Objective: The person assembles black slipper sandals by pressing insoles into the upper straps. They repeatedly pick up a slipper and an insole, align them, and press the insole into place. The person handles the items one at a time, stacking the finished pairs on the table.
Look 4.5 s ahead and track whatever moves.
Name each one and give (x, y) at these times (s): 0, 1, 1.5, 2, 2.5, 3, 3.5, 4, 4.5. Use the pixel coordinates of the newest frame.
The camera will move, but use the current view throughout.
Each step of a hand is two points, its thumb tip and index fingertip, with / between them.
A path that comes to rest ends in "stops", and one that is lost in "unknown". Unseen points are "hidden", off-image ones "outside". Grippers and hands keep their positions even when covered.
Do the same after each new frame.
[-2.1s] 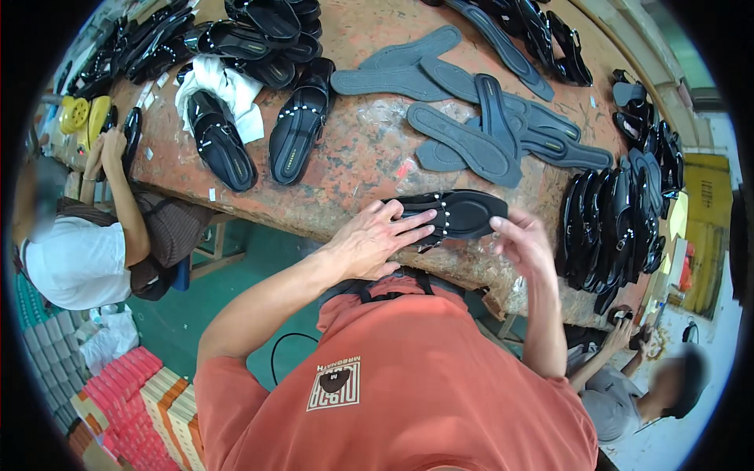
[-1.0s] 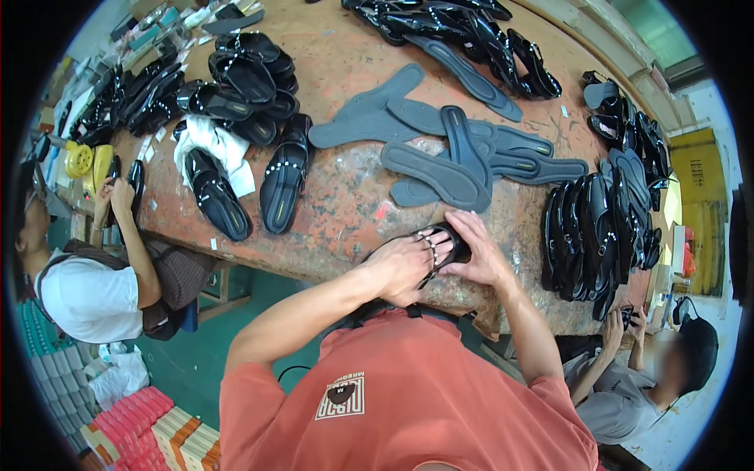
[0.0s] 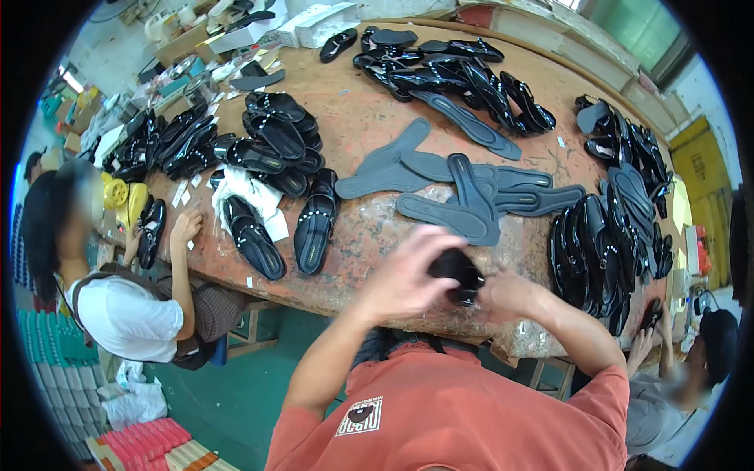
black studded slipper: (457, 277) (310, 218) (259, 198) stops
black studded slipper: hidden (407, 76) (386, 263) (427, 285) (438, 287) stops
dark padded insole: (444, 217) (444, 217) (465, 175) (508, 263) (443, 287) stops
left hand: (439, 282)/(446, 239) (429, 89)/(434, 83) (356, 289)/(360, 282) (395, 268)/(399, 261) (378, 294)/(379, 283) (395, 291)/(384, 286) (409, 336)/(432, 304) (419, 322)/(436, 299) (415, 330)/(437, 301)
right hand: (481, 315)/(468, 295) (432, 237)/(431, 215) (473, 189)/(463, 175) (508, 294)/(522, 273) (446, 303)/(437, 292) (436, 303)/(429, 296) (466, 292)/(470, 262) (459, 304)/(457, 285) (470, 305)/(468, 261)

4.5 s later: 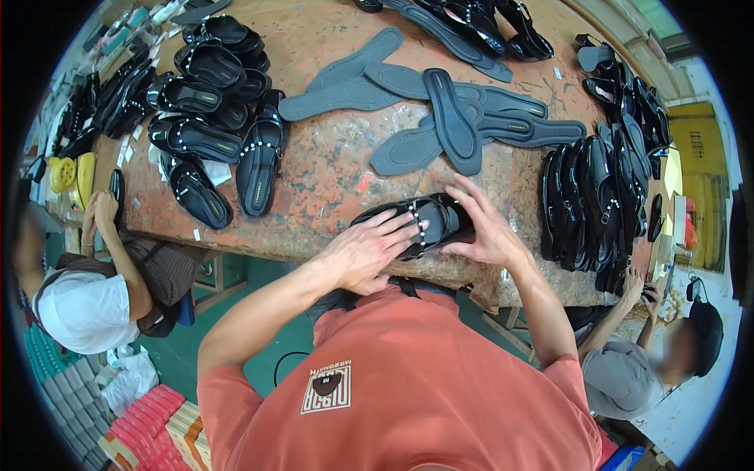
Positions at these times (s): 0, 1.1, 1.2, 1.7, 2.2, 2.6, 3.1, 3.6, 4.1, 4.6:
black studded slipper: (415, 227) (494, 214) (512, 234) (183, 116) (194, 108) stops
black studded slipper: hidden (465, 23) (465, 23) (465, 23) (465, 23) (466, 22) (417, 180) (409, 219) (405, 220) (404, 224)
dark padded insole: (452, 120) (452, 120) (452, 120) (442, 111) (481, 117) (486, 195) (518, 198) (413, 219) (409, 221) (408, 224)
left hand: (385, 275)/(409, 240) (503, 234)/(520, 181) (509, 246)/(531, 202) (198, 145)/(175, 140) (410, 136)/(404, 103) (486, 41)/(465, 61) (361, 168)/(360, 166) (345, 240)/(335, 225) (351, 242)/(341, 226) (361, 240)/(353, 220)
right hand: (447, 246)/(446, 195) (463, 243)/(446, 209) (455, 248)/(444, 219) (420, 112)/(447, 91) (496, 111)/(492, 114) (487, 192)/(497, 171) (518, 204)/(520, 193) (431, 237)/(422, 226) (410, 235)/(394, 228) (423, 235)/(414, 209)

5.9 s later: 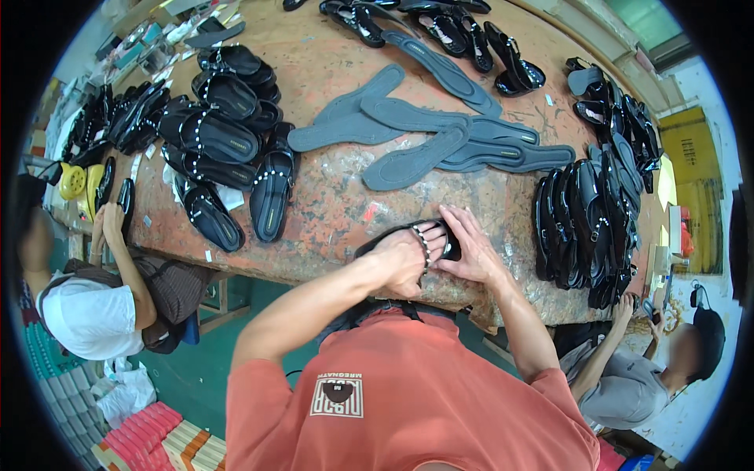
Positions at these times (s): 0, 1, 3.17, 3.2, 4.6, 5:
black studded slipper: (412, 244) (468, 244) (141, 119) stops
black studded slipper: (353, 20) (353, 20) (423, 252) (419, 254) (421, 250) (420, 246)
dark padded insole: (415, 160) (415, 160) (425, 251) (422, 253) (426, 251) (423, 247)
left hand: (414, 289)/(438, 247) (443, 260)/(482, 227) (343, 233)/(343, 223) (345, 243)/(346, 232) (376, 292)/(410, 260) (382, 288)/(410, 259)
right hand: (437, 269)/(443, 206) (468, 280)/(451, 255) (431, 268)/(423, 259) (429, 268)/(420, 259) (433, 266)/(441, 258) (429, 262)/(429, 254)

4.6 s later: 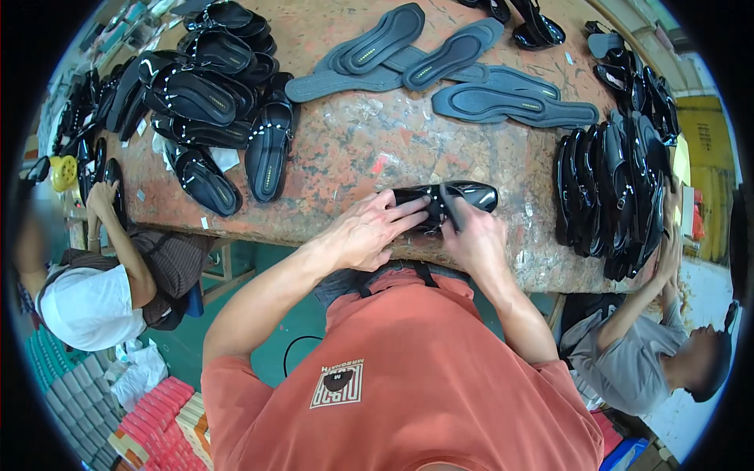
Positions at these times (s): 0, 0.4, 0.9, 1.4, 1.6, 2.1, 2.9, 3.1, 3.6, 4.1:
black studded slipper: (438, 205) (437, 200) (433, 207) (434, 205) (436, 181) (439, 195) (181, 163) (192, 147) (197, 159) (197, 159)
stack of black slippers: (608, 191) (608, 191) (608, 191) (608, 191) (608, 191) (608, 191) (608, 191) (608, 191) (603, 195) (572, 190)
left hand: (386, 251)/(423, 216) (392, 247)/(422, 215) (434, 248)/(463, 204) (403, 233)/(416, 190) (412, 202)/(431, 144) (420, 224)/(454, 176) (210, 184)/(190, 192) (273, 161)/(229, 155) (587, 188)/(548, 153) (540, 200)/(509, 166)
right hand: (448, 222)/(456, 214) (443, 219)/(444, 210) (458, 228)/(469, 162) (452, 230)/(465, 166) (466, 227)/(466, 212) (472, 231)/(457, 206) (606, 278)/(609, 275) (630, 269)/(631, 270) (648, 221)/(636, 223) (609, 219)/(603, 210)

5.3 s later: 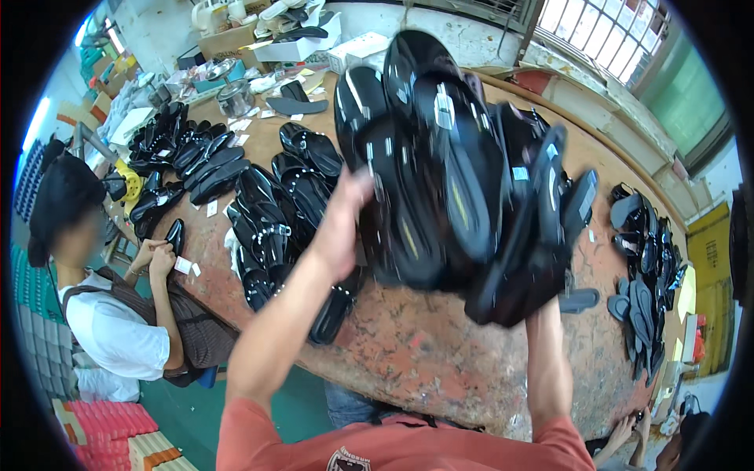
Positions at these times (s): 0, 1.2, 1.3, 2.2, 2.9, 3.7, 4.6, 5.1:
black studded slipper: (390, 84) (390, 84) (390, 84) (390, 84) (390, 84) (390, 84) (527, 117) (524, 326)
stack of black slippers: (459, 183) (381, 143) (395, 136) (385, 142) (410, 148) (382, 141) (405, 149) (439, 186)
black slipper with gray sole: hidden (444, 91) (458, 94) (503, 115) (515, 131) hidden hidden hidden
black studded slipper: hidden hidden hidden (472, 202) (471, 222) stops
black studded slipper: (521, 118) (521, 118) (521, 118) (521, 118) (542, 136) (477, 234) (477, 234) hidden
left hand: (366, 171)/(387, 162) (402, 177)/(392, 116) (409, 176)/(402, 115) (406, 172)/(395, 115) (399, 180)/(397, 119) (412, 175)/(398, 122) (405, 168)/(411, 129) (411, 315)/(413, 292)
right hand: (567, 236)/(542, 218) (427, 106)/(429, 94) (428, 106)/(422, 85) (500, 264)/(496, 252) (506, 138)/(525, 128) (468, 117)/(462, 112) (517, 80)/(515, 70) (545, 342)/(545, 334)

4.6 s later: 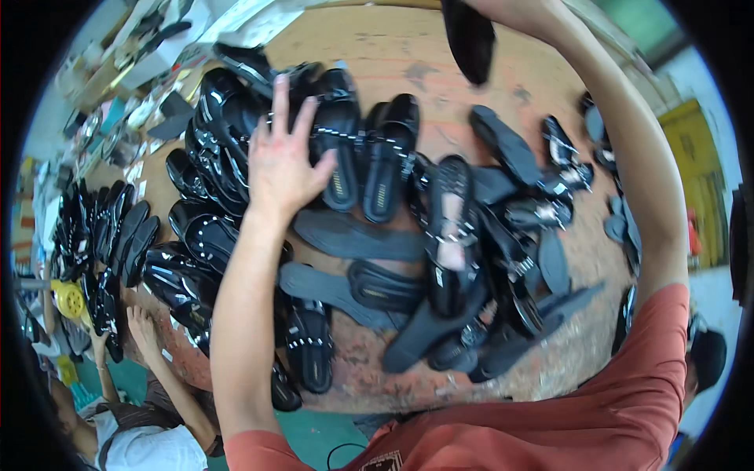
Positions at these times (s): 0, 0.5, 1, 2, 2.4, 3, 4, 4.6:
black studded slipper: (469, 38) (539, 350) (539, 350) (539, 350) (531, 332) (519, 309) (466, 384) (463, 383)
stack of black slippers: (300, 141) (369, 219) (369, 219) (369, 219) (369, 219) (369, 219) hidden hidden
bunch of dark insoles: (530, 332) (530, 332) (531, 286) (541, 269) (518, 232) (399, 223) stops
dark padded insole: hidden hidden hidden (536, 354) (541, 326) (533, 326) (465, 373) (462, 372)
left hand: (314, 156)/(300, 105) (395, 342)/(386, 321) (490, 358)/(505, 342) (546, 332)/(535, 321) (524, 294)/(511, 283) (457, 326)/(456, 304) (411, 399)/(396, 381) (417, 393)/(401, 378)
right hand: outside (555, 317)/(553, 308) (521, 300)/(549, 291) (545, 333)/(545, 322) (568, 291)/(566, 280) (518, 348)/(533, 330) (480, 385)/(468, 381) (465, 384)/(452, 379)

